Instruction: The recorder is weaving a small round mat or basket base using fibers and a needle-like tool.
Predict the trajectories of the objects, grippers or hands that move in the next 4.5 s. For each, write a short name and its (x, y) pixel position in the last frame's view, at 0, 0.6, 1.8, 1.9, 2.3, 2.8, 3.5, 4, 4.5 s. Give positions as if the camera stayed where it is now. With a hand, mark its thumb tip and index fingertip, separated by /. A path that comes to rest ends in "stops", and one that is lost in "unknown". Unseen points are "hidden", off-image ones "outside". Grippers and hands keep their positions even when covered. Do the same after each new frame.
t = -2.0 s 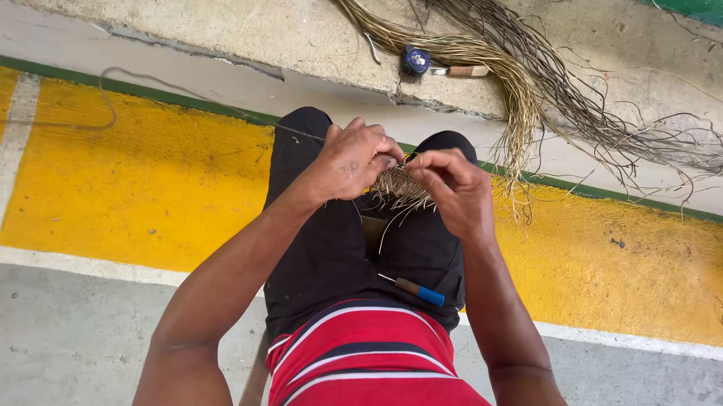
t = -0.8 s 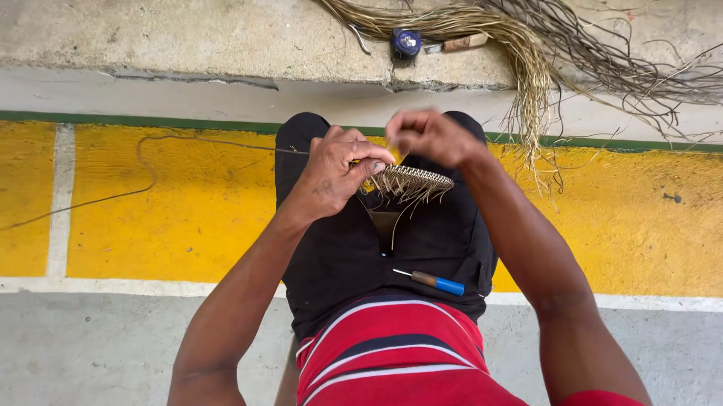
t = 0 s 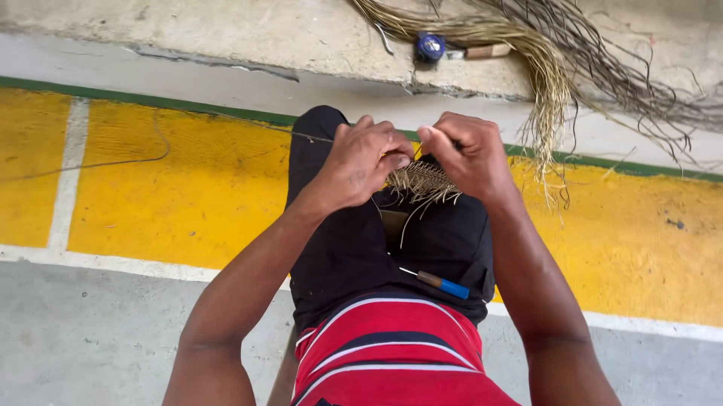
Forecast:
round woven mat: (411, 180) (393, 204) (401, 203) (405, 198) (420, 156) (412, 178) (416, 152) (410, 145) (409, 149)
left hand: (407, 164)/(409, 158) (391, 274)/(405, 256) (397, 244)/(409, 250) (402, 232)/(406, 233) (426, 117)/(429, 116) (427, 158)/(399, 160) (419, 118)/(413, 119) (427, 109)/(420, 108) (431, 111)/(431, 110)
right hand: (430, 131)/(443, 146) (409, 271)/(406, 256) (439, 254)/(435, 240) (445, 242)/(442, 231) (462, 140)/(456, 133) (448, 178)/(439, 170) (446, 132)/(441, 130) (441, 113)/(440, 116) (453, 78)/(460, 95)

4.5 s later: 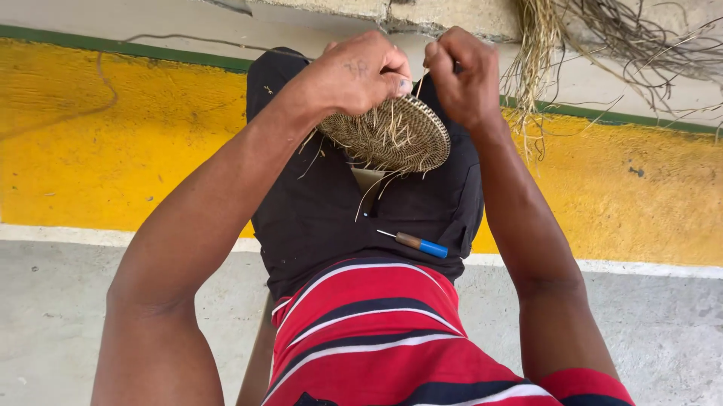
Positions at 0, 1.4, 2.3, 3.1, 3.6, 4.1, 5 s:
round woven mat: (384, 131) (375, 137) (385, 142) (394, 142) (387, 137) (386, 135) (393, 143)
left hand: (409, 87)/(408, 85) (392, 112)/(405, 117) (399, 112)/(394, 112) (397, 115)/(396, 113) (395, 114)/(405, 114) (397, 107)/(404, 111) (392, 121)/(402, 122)
right hand: (434, 47)/(440, 68) (406, 139)/(407, 127) (410, 69)/(407, 49) (411, 82)/(413, 94) (426, 139)/(422, 122) (416, 110)/(415, 101) (402, 123)/(395, 123)

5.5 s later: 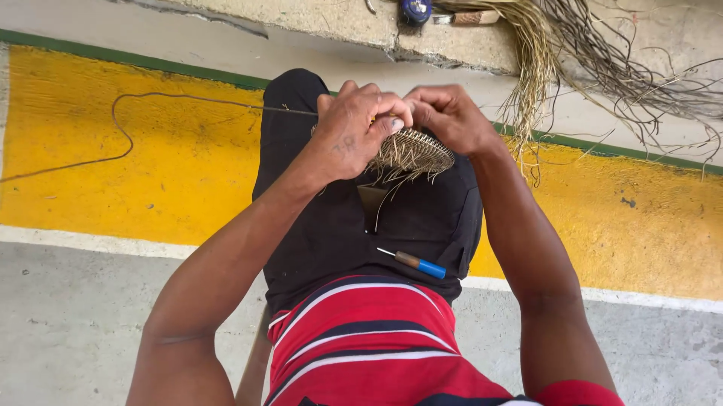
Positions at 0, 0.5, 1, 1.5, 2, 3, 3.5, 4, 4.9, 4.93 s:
round woven mat: (400, 151) (402, 150) (396, 170) (394, 170) (389, 171) (393, 172) (395, 178) (401, 181) (394, 181) (394, 179)
left hand: (397, 123)/(406, 125) (400, 132)/(404, 129) (405, 142)/(411, 146) (401, 141)/(410, 151) (403, 150)/(413, 155) (399, 149)/(415, 149) (396, 154)/(411, 158) (399, 160)/(409, 162) (397, 159)/(394, 156) (397, 160)/(393, 157)
right hand: (407, 109)/(401, 121) (423, 96)/(422, 118) (442, 129)/(429, 137) (418, 155)/(427, 143) (418, 163)/(423, 151) (414, 168)/(416, 157) (417, 151)/(403, 144) (405, 144)/(398, 141) (404, 156)/(394, 160) (404, 157)/(395, 161)

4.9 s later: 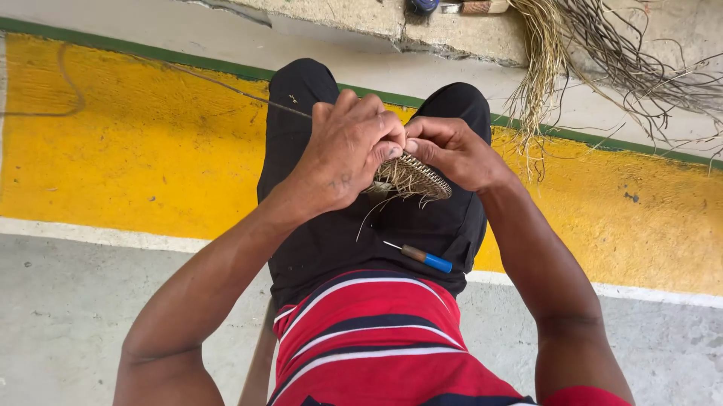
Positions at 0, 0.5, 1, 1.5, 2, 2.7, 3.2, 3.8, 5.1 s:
round woven mat: (398, 174) (398, 174) (389, 160) (393, 164) (400, 169) (383, 162) (377, 165) (402, 172) (409, 151)
blue-handled awl: (423, 257) (423, 257) (423, 257) (423, 257) (423, 257) (423, 257) (423, 257) (423, 257) (448, 234)
left hand: (401, 154)/(397, 151) (401, 164)/(397, 159) (393, 181)/(412, 166) (383, 196)/(382, 165) (397, 168)/(413, 154) (381, 135)/(384, 134) (375, 151)/(377, 150) (407, 170)/(404, 161) (416, 137)/(402, 137)
right hand: (408, 151)/(399, 154) (413, 154)/(415, 157) (413, 181)/(410, 170) (406, 182)/(402, 170) (410, 174)/(408, 163) (414, 176)/(409, 164) (418, 191)/(400, 172) (416, 171)/(420, 163) (442, 221)/(446, 192)

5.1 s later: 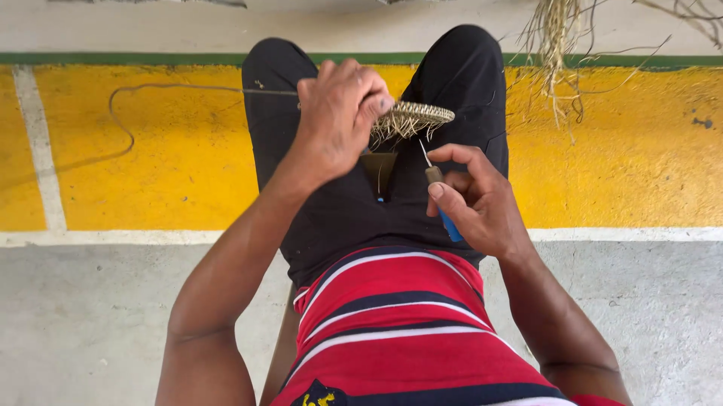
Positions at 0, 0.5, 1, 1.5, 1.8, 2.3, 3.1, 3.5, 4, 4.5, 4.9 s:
round woven mat: (390, 115) (376, 140) (373, 142) (363, 130) (360, 129) (370, 105) (367, 98) (373, 95) (366, 90) (371, 109) (371, 109)
blue-handled awl: (442, 201) (419, 211) (412, 222) (414, 228) (412, 221) (399, 212) stops
small wooden-handled knife: hidden hidden hidden hidden hidden hidden outside outside outside (468, 42) (475, 194)
pale fiber strand: hidden hidden hidden hidden hidden hidden hidden hidden hidden outside (400, 93)
left hand: (393, 97)/(381, 99) (392, 176)/(383, 168) (390, 193)/(385, 183) (384, 187)/(380, 178) (383, 185)/(377, 173) (383, 174)/(377, 164) (369, 150)/(365, 137) (366, 145)/(362, 132) (364, 141)/(363, 127) (408, 21)/(410, 27) (371, 13)/(382, 32)
right hand: (435, 187)/(439, 154) (412, 217)/(413, 192) (405, 225)/(407, 203) (399, 217)/(398, 198) (397, 212)/(395, 193) (470, 2)/(463, 2) outside outside outside (425, 60)/(428, 65) (453, 208)/(454, 205)

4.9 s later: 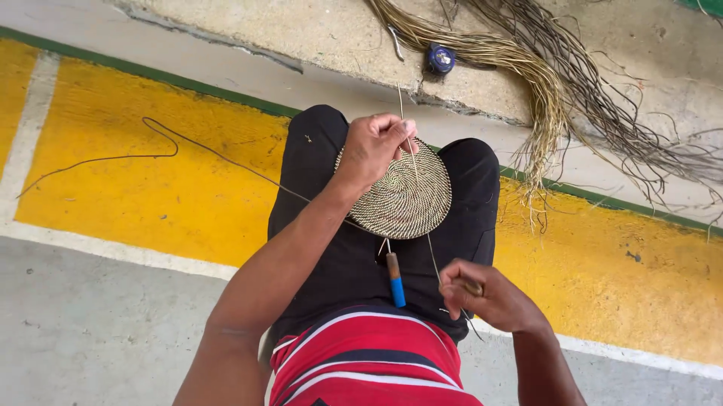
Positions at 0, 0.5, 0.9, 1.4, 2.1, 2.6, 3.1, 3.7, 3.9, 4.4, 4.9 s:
small wooden-handled knife: (469, 286) (471, 202) (449, 208) (454, 219) (510, 222) (451, 224) (460, 222) (448, 227) (450, 227) (456, 227) (448, 231)
pale fiber strand: (418, 186) (384, 272) (391, 279) (392, 288) (392, 291) (391, 287) (388, 289) (388, 289) (387, 290) (387, 292) (384, 287)
left hand: (410, 123)/(414, 137) (431, 206)/(429, 210) (429, 214)/(433, 225) (436, 224)/(433, 245) (433, 230)/(431, 247) (436, 226)/(436, 237) (434, 231)/(433, 243) (431, 229)/(432, 242) (431, 230)/(431, 242) (429, 234)/(430, 247) (426, 227)/(426, 240)
right hand: (444, 294)/(445, 291) (486, 210)/(467, 214) (449, 219)/(448, 200) (456, 228)/(461, 210) (521, 209)/(520, 196) (452, 232)/(456, 215) (460, 231)/(465, 213) (448, 234)/(448, 215) (450, 235)/(452, 217) (457, 234)/(460, 216) (455, 232)/(452, 211)

